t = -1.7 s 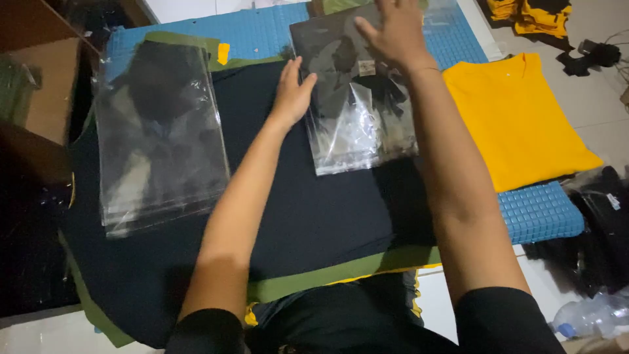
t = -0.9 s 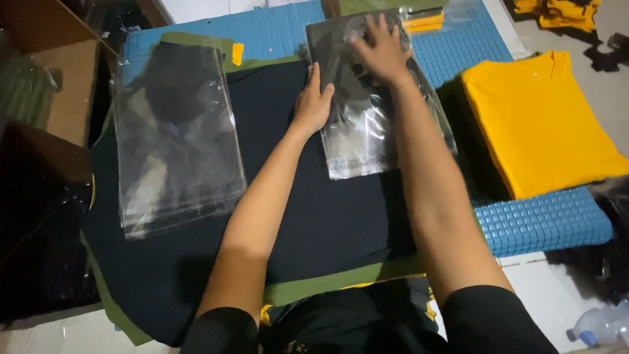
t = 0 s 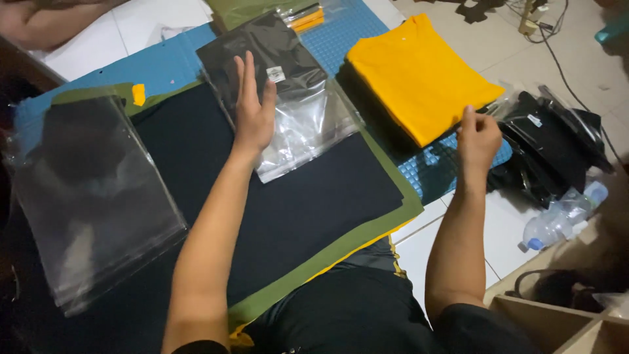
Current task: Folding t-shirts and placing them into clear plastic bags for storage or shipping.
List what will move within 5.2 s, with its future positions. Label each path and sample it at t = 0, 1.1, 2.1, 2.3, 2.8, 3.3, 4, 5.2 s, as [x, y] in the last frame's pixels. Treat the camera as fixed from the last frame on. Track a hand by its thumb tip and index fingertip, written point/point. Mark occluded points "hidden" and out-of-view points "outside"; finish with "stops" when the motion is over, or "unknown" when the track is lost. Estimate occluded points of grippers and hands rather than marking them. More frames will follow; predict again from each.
folded yellow t-shirt: [423, 79] [450, 105] [268, 153] [220, 198] [233, 227] [232, 227] [225, 225] [227, 226]
left hand: [272, 84]/[249, 55] [401, 106]/[400, 92] [218, 200]/[213, 181] [199, 264]/[191, 244] [287, 326]/[299, 316] [191, 263]/[178, 262] [184, 276]/[160, 268] [222, 285]/[202, 273]
right hand: [471, 109]/[466, 122] [523, 146]/[510, 134] [315, 132]/[297, 91] [242, 157]/[211, 124] [205, 167]/[176, 149] [220, 166]/[218, 157] [238, 196]/[242, 175] [257, 215]/[248, 190]

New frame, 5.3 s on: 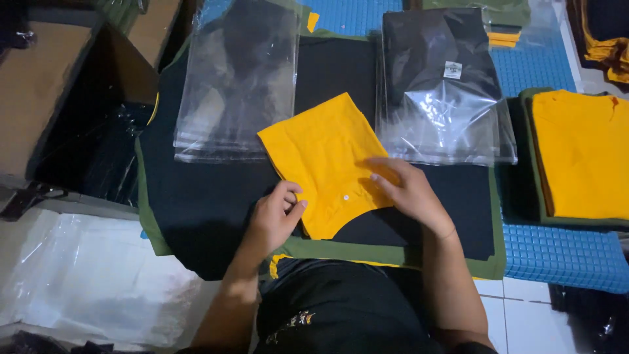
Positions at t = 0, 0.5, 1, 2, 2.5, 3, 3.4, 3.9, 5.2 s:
folded yellow t-shirt: [326, 165] [322, 147] [321, 145] [346, 147] [349, 145] [410, 169] [457, 195] [370, 201] [342, 157]
clear plastic bag: [239, 81] [239, 81] [239, 81] [244, 80] [252, 82] [279, 84] [305, 110] [310, 107] [315, 131]
left hand: [303, 206]/[299, 195] [307, 173]/[328, 186] [294, 186]/[331, 184] [226, 155]/[220, 152] [219, 145]/[221, 142] [283, 169]/[270, 143] [294, 170]/[297, 160] [316, 169]/[316, 164] [263, 180]/[283, 158]
right hand: [373, 175]/[369, 160] [315, 228]/[342, 182] [331, 210]/[336, 176] [364, 187]/[365, 170] [368, 190]/[369, 172] [425, 227]/[432, 216] [486, 265]/[490, 237] [426, 245]/[415, 226] [365, 229]/[374, 209]

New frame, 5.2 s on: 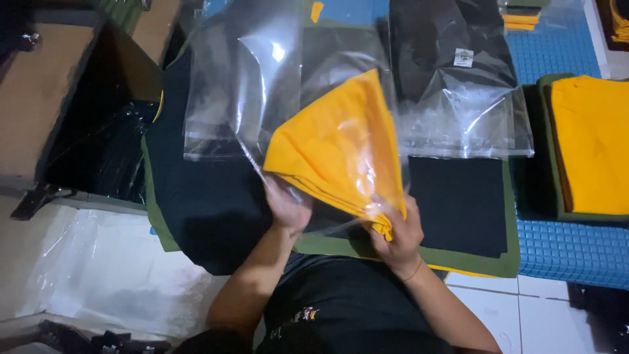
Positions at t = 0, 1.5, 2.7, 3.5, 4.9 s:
folded yellow t-shirt: [342, 149] [320, 137] [324, 135] [308, 122] [270, 92]
clear plastic bag: [316, 123] [304, 122] [310, 120] [295, 111] [285, 111]
left hand: [263, 173]/[283, 151] [180, 198]/[193, 153] [339, 219]/[316, 178] [320, 206]/[324, 189] [318, 202]/[317, 188]
right hand: [365, 221]/[375, 201] [327, 218]/[315, 186] [320, 190]/[320, 142] [331, 173]/[317, 152] [302, 135]/[310, 125]

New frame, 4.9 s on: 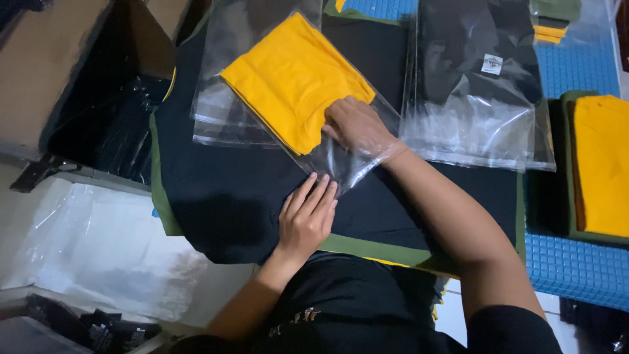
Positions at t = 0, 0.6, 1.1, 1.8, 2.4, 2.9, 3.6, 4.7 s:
folded yellow t-shirt: [295, 81] [321, 113] [325, 119] [315, 115] [318, 118] [317, 123] [499, 40] [483, 40]
clear plastic bag: [310, 101] [337, 137] [341, 145] [319, 141] [326, 146] [324, 154] [496, 68] [481, 71]
left hand: [337, 198]/[338, 184] [343, 242]/[331, 228] [300, 131]/[296, 103] [277, 118]/[266, 96] [272, 121]/[258, 123] [277, 149]/[261, 125] [441, 60]/[431, 19] [425, 65]/[425, 39]
right hand: [322, 128]/[331, 118] [348, 163]/[356, 155] [334, 168]/[349, 130] [376, 212]/[378, 209] [355, 114]/[370, 94] [366, 130]/[361, 108] [567, 60]/[593, 27] [545, 70]/[547, 53]

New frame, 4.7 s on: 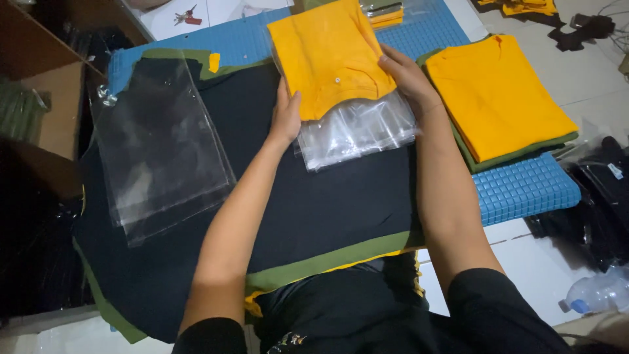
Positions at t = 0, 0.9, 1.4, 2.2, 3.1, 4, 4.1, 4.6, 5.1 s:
folded yellow t-shirt: [499, 96] [492, 99] [493, 100] [545, 177] [256, 175] [264, 195] [250, 198] [249, 200] [240, 201]
left hand: [296, 95]/[287, 74] [379, 138]/[378, 94] [381, 153]/[390, 119] [398, 145]/[415, 159] [250, 249]/[226, 223] [222, 234]/[213, 224] [206, 240]/[197, 233] [208, 239]/[202, 236] [202, 234]/[196, 233]
right hand: [383, 62]/[381, 47] [534, 136]/[529, 154] [514, 126]/[534, 143] [597, 210]/[597, 176] [271, 139]/[257, 112] [264, 145]/[255, 137] [251, 137]/[243, 131] [261, 177]/[257, 143] [271, 196]/[274, 149]

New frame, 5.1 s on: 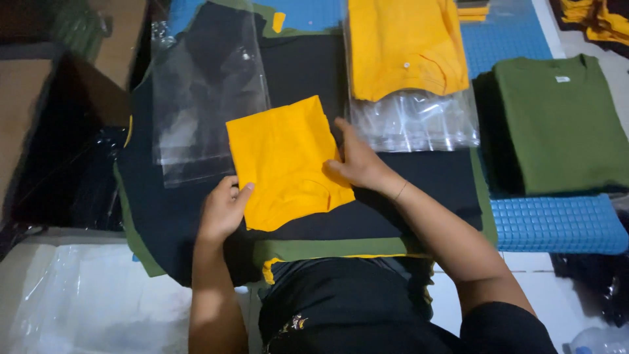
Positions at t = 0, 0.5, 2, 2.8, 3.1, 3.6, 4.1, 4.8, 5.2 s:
folded yellow t-shirt: [288, 164] [291, 162] [296, 151] [341, 111] [374, 142] [335, 242] [331, 172] [323, 150] [307, 175]
clear plastic bag: [208, 98] [208, 98] [209, 101] [214, 100] [227, 107] [277, 113] [282, 108] [293, 118] [274, 132]
clear plastic bag: hidden hidden hidden hidden hidden [195, 113] [195, 113] [195, 113] [142, 112]
left hand: [249, 185]/[241, 184] [249, 189]/[247, 191] [197, 169]/[205, 149] [216, 149]/[201, 135] [227, 162]/[209, 139] [250, 168]/[259, 149] [281, 171]/[286, 165] [364, 230]/[355, 207] [251, 195]/[273, 175]
right hand: [327, 165]/[338, 120] [334, 160]/[327, 127] [326, 201]/[318, 177] [371, 149]/[369, 146] [400, 190]/[401, 182] [399, 275]/[382, 254] [362, 219]/[353, 200] [335, 240]/[353, 182] [343, 233]/[339, 205]

